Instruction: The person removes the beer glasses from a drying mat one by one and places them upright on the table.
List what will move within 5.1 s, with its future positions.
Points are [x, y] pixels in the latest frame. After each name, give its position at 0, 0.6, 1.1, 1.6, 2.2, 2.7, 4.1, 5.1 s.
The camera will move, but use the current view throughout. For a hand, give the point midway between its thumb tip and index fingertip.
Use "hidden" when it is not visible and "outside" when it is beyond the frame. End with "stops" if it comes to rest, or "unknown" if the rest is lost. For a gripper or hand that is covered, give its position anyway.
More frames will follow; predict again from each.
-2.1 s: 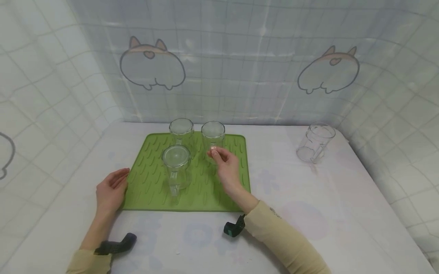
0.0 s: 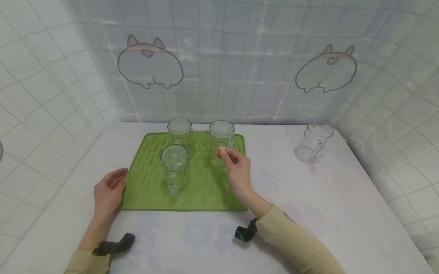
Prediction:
clear glass beer mug: [222, 142] [226, 144] [234, 148] [242, 153] [249, 160] [255, 162] [253, 162] [250, 166]
left hand: [115, 175] [115, 175] [115, 175] [115, 175] [115, 175] [115, 175] [122, 166] [196, 178]
right hand: [214, 151] [218, 153] [227, 159] [235, 165] [242, 172] [247, 177] [243, 185] [238, 191]

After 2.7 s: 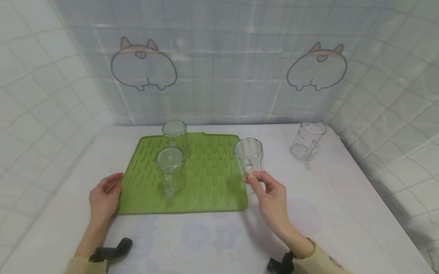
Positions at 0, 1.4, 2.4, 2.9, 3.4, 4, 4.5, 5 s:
clear glass beer mug: [250, 161] [248, 161] [245, 166] [239, 171] [237, 174] [234, 173] [233, 172] [229, 166]
left hand: [111, 179] [117, 170] [191, 179] [211, 177] [211, 173] [209, 171] [206, 170] [201, 166]
right hand: [243, 177] [238, 184] [234, 191] [228, 197] [224, 200] [221, 201] [221, 199] [228, 193]

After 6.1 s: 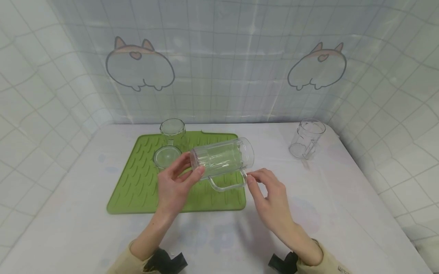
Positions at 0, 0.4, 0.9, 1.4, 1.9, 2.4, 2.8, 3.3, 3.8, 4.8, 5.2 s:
clear glass beer mug: [222, 158] [225, 159] [230, 158] [232, 161] [234, 164] [234, 167] [235, 169] [234, 170] [233, 169] [239, 163] [242, 159]
left hand: [192, 162] [196, 165] [203, 171] [210, 177] [213, 179] [214, 182] [218, 186] [220, 189] [219, 187] [204, 192] [187, 204]
right hand: [241, 180] [243, 180] [251, 175] [255, 172] [256, 172] [254, 172] [253, 175] [250, 178] [249, 178] [250, 175] [250, 173]

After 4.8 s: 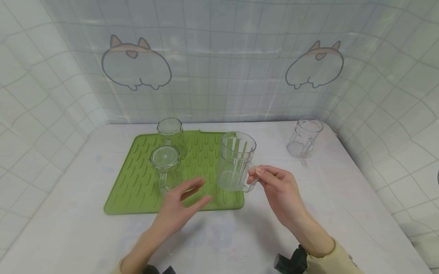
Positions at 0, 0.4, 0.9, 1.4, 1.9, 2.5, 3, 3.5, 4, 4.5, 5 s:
clear glass beer mug: [236, 161] [239, 158] [245, 153] [256, 147] [266, 142] [273, 141] [277, 141] stops
left hand: [201, 191] [184, 203] [141, 192] [108, 177] [100, 181] stops
right hand: [247, 173] [248, 171] [253, 165] [260, 157] [268, 151] [275, 149] [277, 148] [278, 148] [278, 144] stops

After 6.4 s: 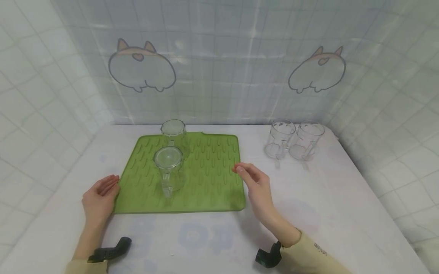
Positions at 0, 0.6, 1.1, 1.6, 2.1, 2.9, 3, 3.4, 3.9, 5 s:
clear glass beer mug: [170, 169] [170, 169] [170, 169] [170, 169] [170, 168] [169, 169] [168, 169] [170, 169] [174, 169] [189, 169]
right hand: [230, 168] [190, 177] [168, 183] [156, 184] [154, 184] [152, 184] [152, 185] [154, 185] [159, 185] [176, 185]

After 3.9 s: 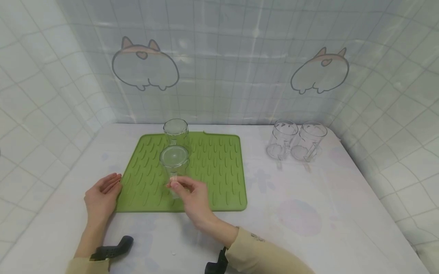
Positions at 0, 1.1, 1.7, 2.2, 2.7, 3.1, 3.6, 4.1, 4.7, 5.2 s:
clear glass beer mug: [176, 168] [190, 169] [201, 169] [215, 168] [224, 165] [231, 161] [235, 158] [235, 159] [237, 160] [237, 162]
left hand: [109, 179] [109, 179] [108, 179] [108, 179] [108, 179] [108, 179] [108, 179] [108, 179] [123, 176] [156, 173]
right hand: [161, 183] [178, 183] [192, 182] [206, 180] [215, 180] [222, 179] [226, 177] [226, 178] stops

